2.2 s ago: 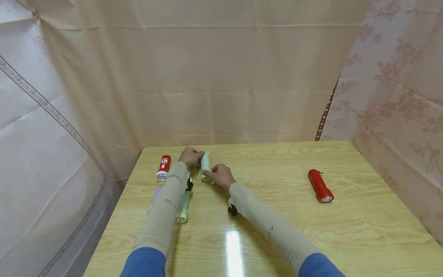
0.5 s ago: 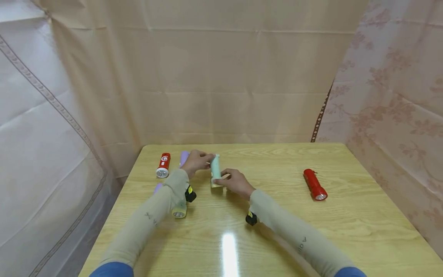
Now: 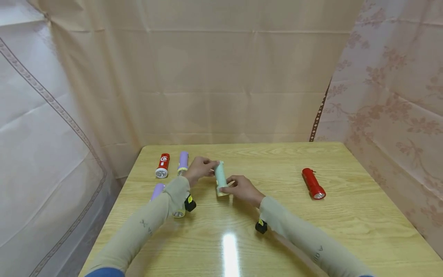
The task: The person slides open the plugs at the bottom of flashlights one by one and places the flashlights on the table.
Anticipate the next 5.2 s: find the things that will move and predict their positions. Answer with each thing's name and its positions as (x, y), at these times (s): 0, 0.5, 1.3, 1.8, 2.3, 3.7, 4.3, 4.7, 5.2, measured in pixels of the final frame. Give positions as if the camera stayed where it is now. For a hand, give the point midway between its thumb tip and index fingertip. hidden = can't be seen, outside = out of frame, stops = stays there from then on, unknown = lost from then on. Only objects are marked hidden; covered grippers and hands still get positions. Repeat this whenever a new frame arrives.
mint green flashlight: (221, 178) (228, 187) (237, 197) (238, 198) (240, 202) (243, 208) stops
left hand: (220, 163) (226, 171) (234, 180) (236, 182) (240, 188) (244, 197) stops
right hand: (222, 187) (230, 196) (239, 206) (240, 207) (241, 209) (240, 213) stops

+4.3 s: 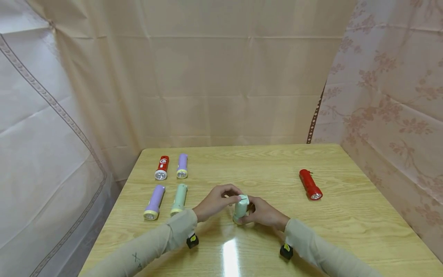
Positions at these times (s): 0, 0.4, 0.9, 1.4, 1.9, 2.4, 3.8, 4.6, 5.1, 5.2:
mint green flashlight: (241, 209) (241, 209) (241, 208) (241, 209) (241, 208) (240, 208) (240, 200) (257, 192) (268, 189) (270, 189)
left hand: (243, 196) (243, 197) (244, 197) (245, 198) (244, 199) (243, 199) (237, 183) (254, 176) (266, 174) (268, 173)
right hand: (238, 213) (237, 212) (237, 213) (238, 214) (237, 214) (238, 213) (244, 210) (262, 202) (273, 199) (274, 199)

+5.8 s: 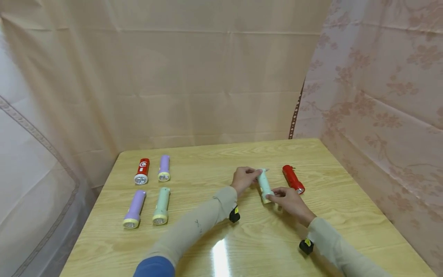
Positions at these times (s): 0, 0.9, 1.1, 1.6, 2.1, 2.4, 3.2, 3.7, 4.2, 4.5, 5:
mint green flashlight: (264, 185) (274, 183) (273, 182) (277, 182) stops
left hand: (261, 171) (271, 172) (272, 172) (273, 173) (276, 176) (274, 175) (262, 177) (248, 185) (239, 193) (237, 195) (232, 193)
right hand: (269, 194) (278, 191) (278, 190) (280, 188) (280, 187) (281, 187) (273, 183) (260, 189) (245, 200) (242, 202) (237, 203)

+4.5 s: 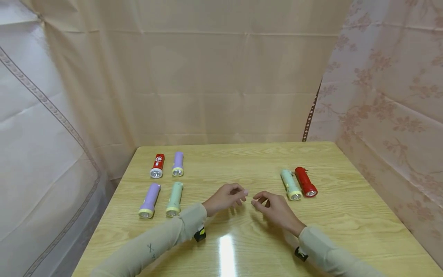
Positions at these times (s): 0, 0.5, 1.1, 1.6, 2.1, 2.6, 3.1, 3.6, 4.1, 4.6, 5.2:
left hand: (248, 193) (243, 191) (225, 178) (205, 170) (186, 168) (175, 170) (174, 174) (176, 176) (179, 178) (183, 184) (182, 183)
right hand: (253, 200) (248, 201) (237, 200) (225, 202) (213, 206) (199, 208) (187, 208) (184, 209) (178, 207) (174, 204) (177, 207)

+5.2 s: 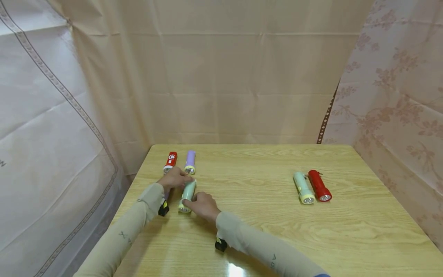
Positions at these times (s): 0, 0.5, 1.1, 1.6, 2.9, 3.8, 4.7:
mint green flashlight: (188, 195) (190, 192) (202, 193) (218, 196) (236, 196) (240, 196) (240, 201)
left hand: (193, 181) (192, 178) (203, 177) (218, 179) (236, 179) (241, 182) (242, 193)
right hand: (188, 204) (189, 201) (205, 201) (220, 205) (238, 205) stops

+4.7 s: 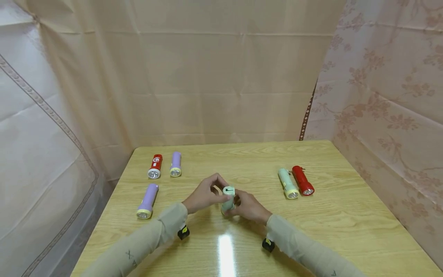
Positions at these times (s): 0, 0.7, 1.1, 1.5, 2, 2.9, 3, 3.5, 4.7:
left hand: (230, 193) (229, 188) (228, 188) (228, 189) (228, 189) (229, 189) (229, 189) (229, 189) (226, 184)

